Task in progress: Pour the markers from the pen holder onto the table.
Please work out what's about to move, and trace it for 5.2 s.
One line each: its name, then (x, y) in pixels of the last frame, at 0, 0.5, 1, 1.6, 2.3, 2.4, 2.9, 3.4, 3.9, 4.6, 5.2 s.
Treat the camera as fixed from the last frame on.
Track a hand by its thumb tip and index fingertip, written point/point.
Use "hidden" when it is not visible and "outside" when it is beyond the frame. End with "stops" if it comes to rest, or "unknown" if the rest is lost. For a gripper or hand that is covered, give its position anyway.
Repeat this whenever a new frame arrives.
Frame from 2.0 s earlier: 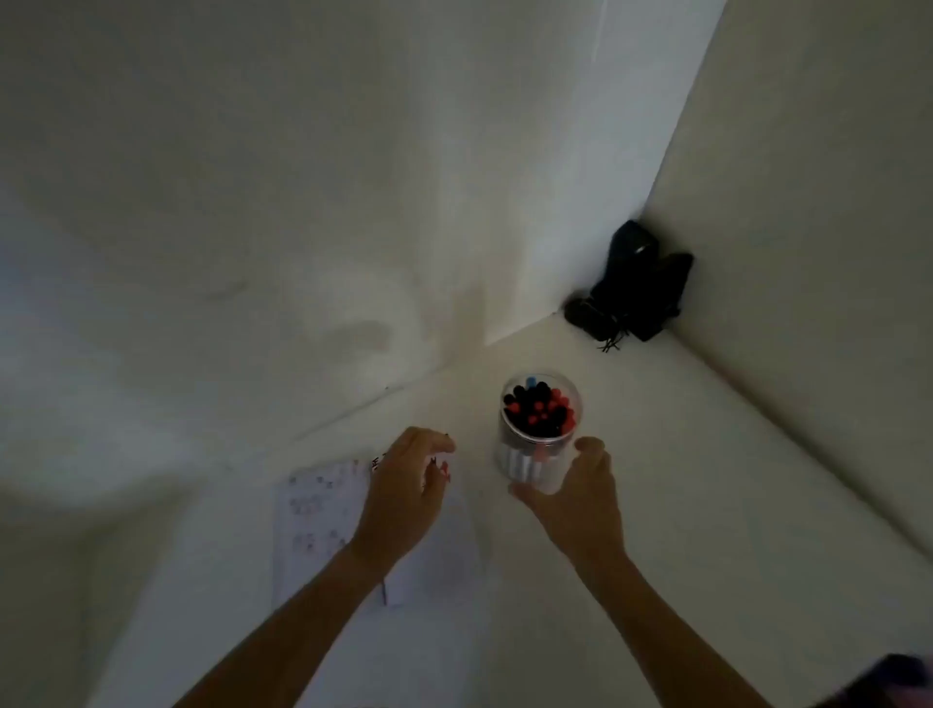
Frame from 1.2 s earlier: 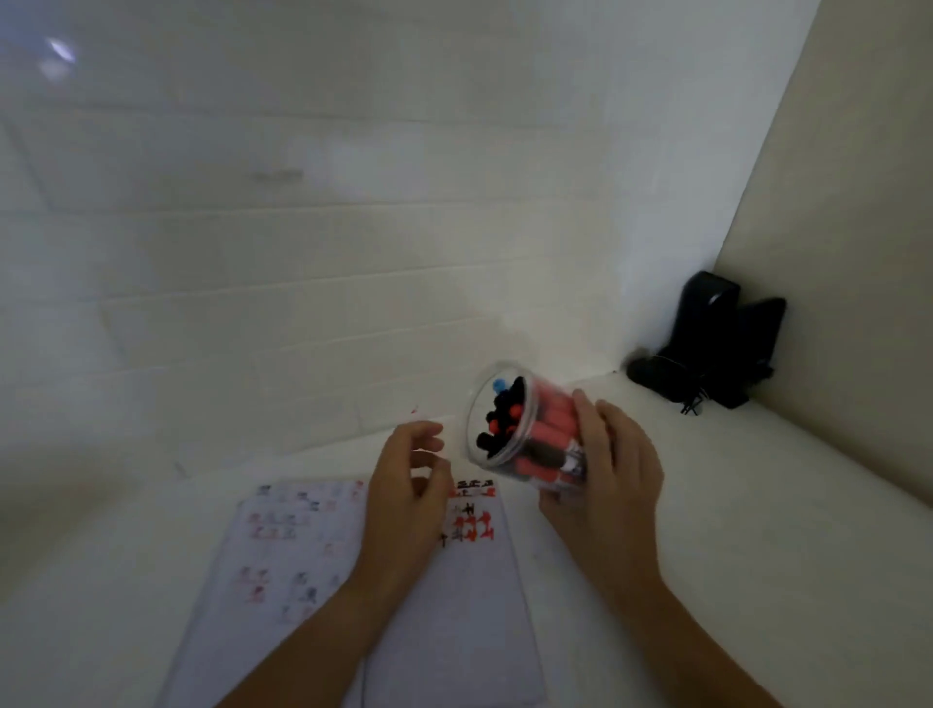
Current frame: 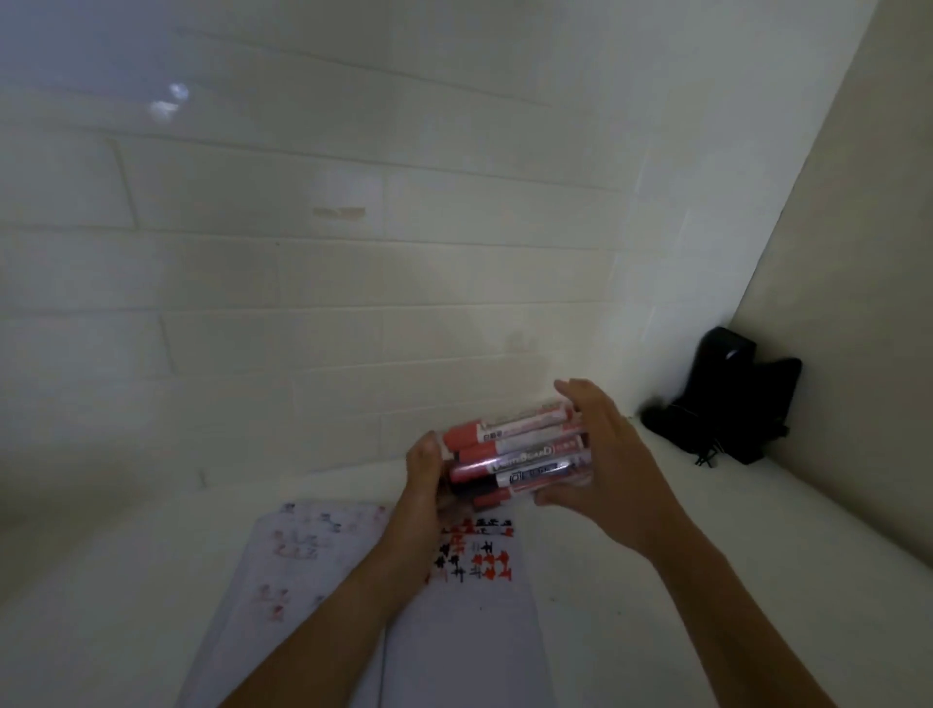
clear plastic pen holder: (516, 457) (507, 452) (496, 483) (598, 448) (548, 413) (555, 414) (619, 429) (567, 449) (651, 415) (606, 406) (576, 415)
bunch of red and black markers: (513, 458) (497, 458) (489, 483) (559, 454) (470, 454) (471, 454) (454, 472) (446, 500) (450, 485) (419, 488) (409, 479)
left hand: (435, 438)/(458, 434) (416, 445)/(457, 446) (416, 435)/(440, 441) (338, 433)/(359, 452) (480, 493)/(447, 424) (482, 489)/(436, 414) (472, 504)/(454, 450) (486, 530)/(450, 455) (441, 481)/(442, 441) (541, 535)/(540, 475) (488, 489)/(476, 462)
right hand: (528, 501)/(553, 387) (527, 484)/(533, 383) (507, 527)/(514, 412) (581, 513)/(574, 424) (556, 465)/(528, 390) (563, 464)/(533, 391) (620, 475)/(587, 395) (581, 485)/(546, 420) (648, 459)/(625, 370) (621, 439)/(585, 363) (578, 450)/(551, 371)

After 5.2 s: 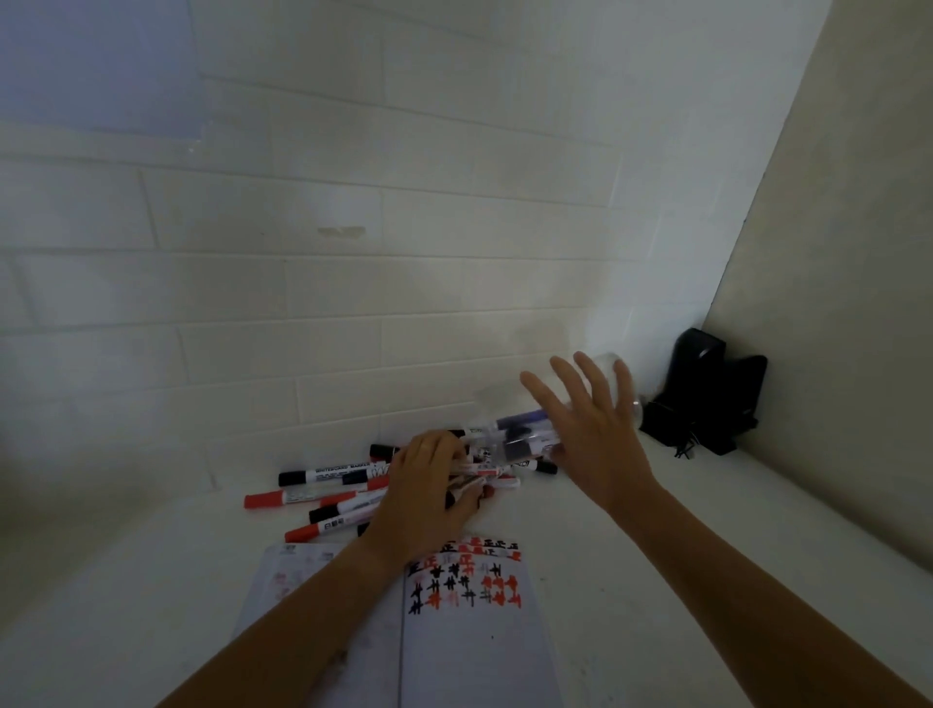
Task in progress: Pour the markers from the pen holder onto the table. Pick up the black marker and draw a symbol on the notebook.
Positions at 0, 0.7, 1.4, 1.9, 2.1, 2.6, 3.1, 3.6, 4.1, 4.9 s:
clear plastic pen holder: (560, 412) (522, 407) (580, 394) (620, 395) (613, 404) (655, 419) (610, 418) stops
bunch of red and black markers: (408, 474) (394, 482) (417, 478) (422, 479) (425, 481) (440, 479) stops
black-capped white marker: hidden (672, 671) (672, 671) (672, 671) (672, 671) (672, 671) (672, 671) (621, 678) (600, 637) (570, 579)
black-capped white marker: hidden hidden (588, 484) (588, 484) (588, 484) (588, 484) (588, 484) (592, 576) (590, 565) (591, 556)
left hand: (481, 482)/(469, 457) (521, 485)/(513, 435) (469, 461)/(460, 421) (468, 466)/(473, 437) (465, 469)/(470, 446) (466, 464)/(471, 454) (498, 522)/(505, 516) (492, 599)/(498, 591) (458, 562)/(467, 553) (442, 688)/(464, 600)
right hand: (564, 444)/(536, 372) (539, 421)/(502, 382) (611, 407)/(554, 365) (606, 433)/(609, 350) (583, 447)/(640, 376) (614, 434)/(690, 411) (640, 481)/(636, 484) (672, 545)/(663, 597) (556, 606)/(532, 584) (573, 567)/(574, 556)

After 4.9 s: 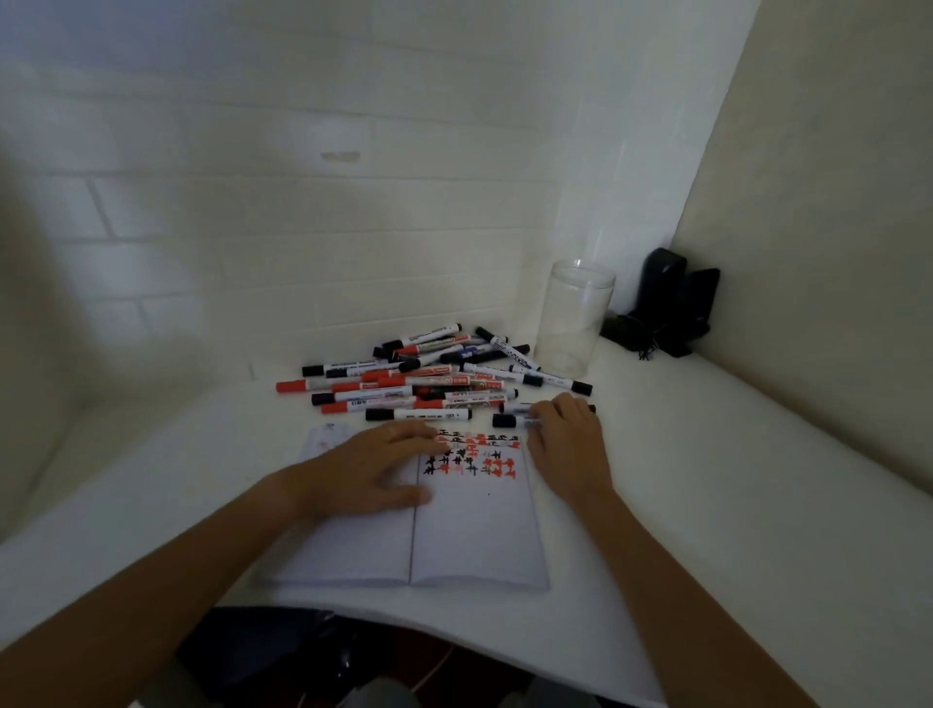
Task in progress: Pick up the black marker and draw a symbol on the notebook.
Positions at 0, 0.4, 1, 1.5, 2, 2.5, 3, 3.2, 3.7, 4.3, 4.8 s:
black-capped white marker: (525, 420) (481, 437) (471, 421) (460, 426) (471, 427) (474, 395) (496, 424) stops
left hand: (430, 489)/(448, 441) (449, 481)/(461, 439) (449, 450)/(449, 414) (455, 429)/(459, 437) (431, 413)/(431, 425) (451, 435)/(443, 408) (449, 432)/(432, 414) (449, 439)/(437, 413) stops
right hand: (536, 428)/(537, 421) (486, 442)/(486, 444) (483, 430)/(478, 418) (462, 441)/(459, 433) (474, 430)/(483, 440) (495, 406)/(483, 383) (462, 430)/(469, 443) (460, 437)/(477, 452) (457, 439)/(476, 452) (454, 437)/(474, 453) (464, 442)/(479, 455)

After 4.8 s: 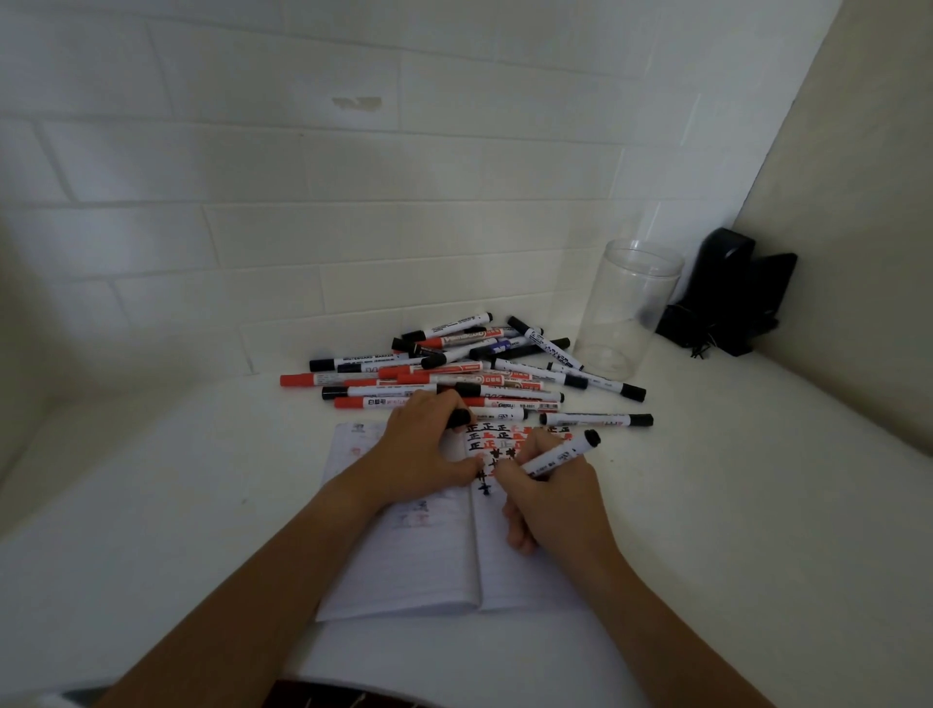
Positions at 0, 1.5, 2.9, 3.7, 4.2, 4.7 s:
black-capped white marker: (554, 457) (535, 447) (517, 443) (721, 507) (712, 492) (712, 492)
black-capped white marker: (596, 420) (596, 420) (596, 420) (596, 420) (562, 415) (533, 432)
left hand: (486, 460)/(470, 425) (474, 446)/(477, 434) (459, 442)/(476, 437) (484, 467)/(485, 434) (485, 485)/(485, 448) (485, 443)/(485, 432)
right hand: (505, 462)/(523, 480) (512, 435)/(498, 432) (499, 442)/(487, 412) (644, 450)/(646, 431) (568, 434)/(566, 416) (535, 434)/(544, 427)

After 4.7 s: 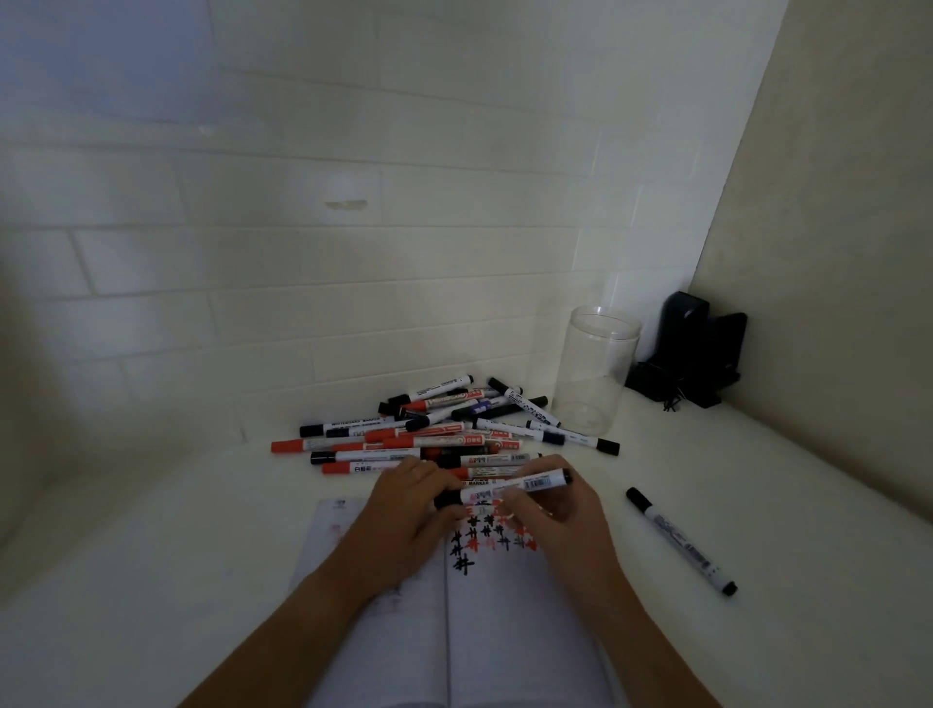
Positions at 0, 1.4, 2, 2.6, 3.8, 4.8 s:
black-capped white marker: (504, 489) (500, 526) (520, 500) (561, 546) (552, 547) (509, 561)
left hand: (464, 502)/(465, 491) (449, 495)/(452, 504) (489, 613)/(464, 537) (484, 606)/(464, 533) (484, 607)/(461, 535) (482, 604)/(466, 547)
right hand: (510, 491)/(517, 484) (491, 502)/(510, 512) (516, 510)/(516, 479) (509, 524)/(519, 543) (508, 549)/(523, 567) (463, 547)/(471, 543)

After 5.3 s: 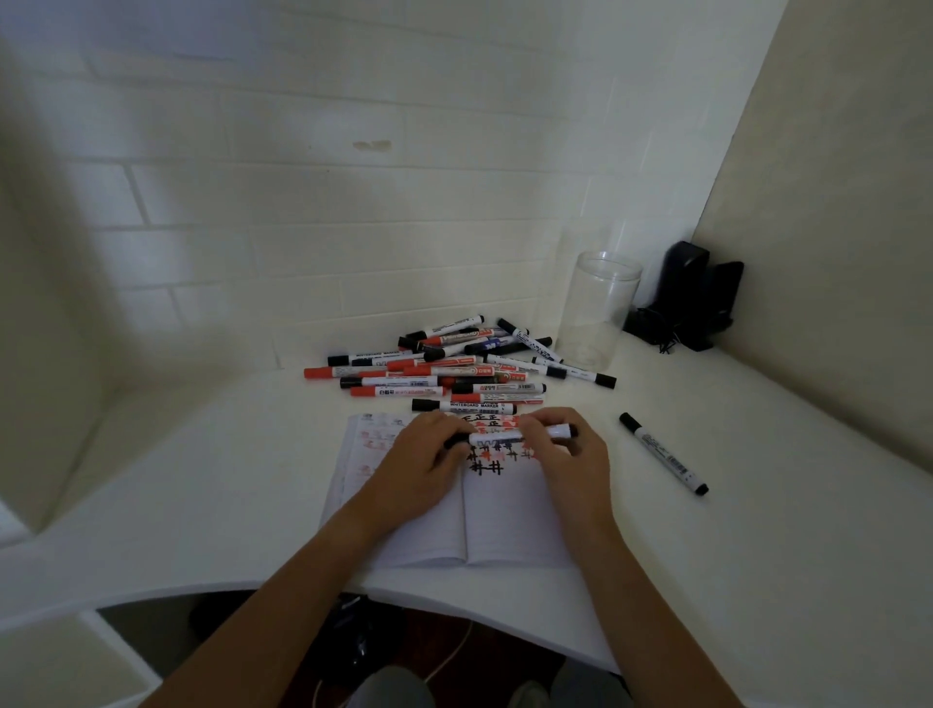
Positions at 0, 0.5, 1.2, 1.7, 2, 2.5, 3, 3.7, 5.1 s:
black-capped white marker: (513, 435) (487, 457) (558, 481) (670, 478) (675, 483) (658, 465) stops
black-capped white marker: (464, 407) (464, 407) (464, 407) (471, 404) (473, 399) (508, 454) (502, 450) (530, 426) (568, 441)
left hand: (466, 443)/(474, 437) (471, 458)/(478, 420) (460, 462)/(470, 449) (427, 403)/(434, 385) (425, 400)/(430, 393) (486, 439)/(489, 439) (494, 439)/(488, 450) (477, 434)/(473, 442) (498, 489)/(482, 439)
right hand: (525, 419)/(529, 422) (482, 451)/(480, 452) (502, 439)/(501, 437) (615, 443)/(602, 408) (605, 448)/(602, 426) (496, 461)/(500, 447) (498, 452)/(499, 444) (540, 442)/(522, 409) (526, 453)/(542, 463)

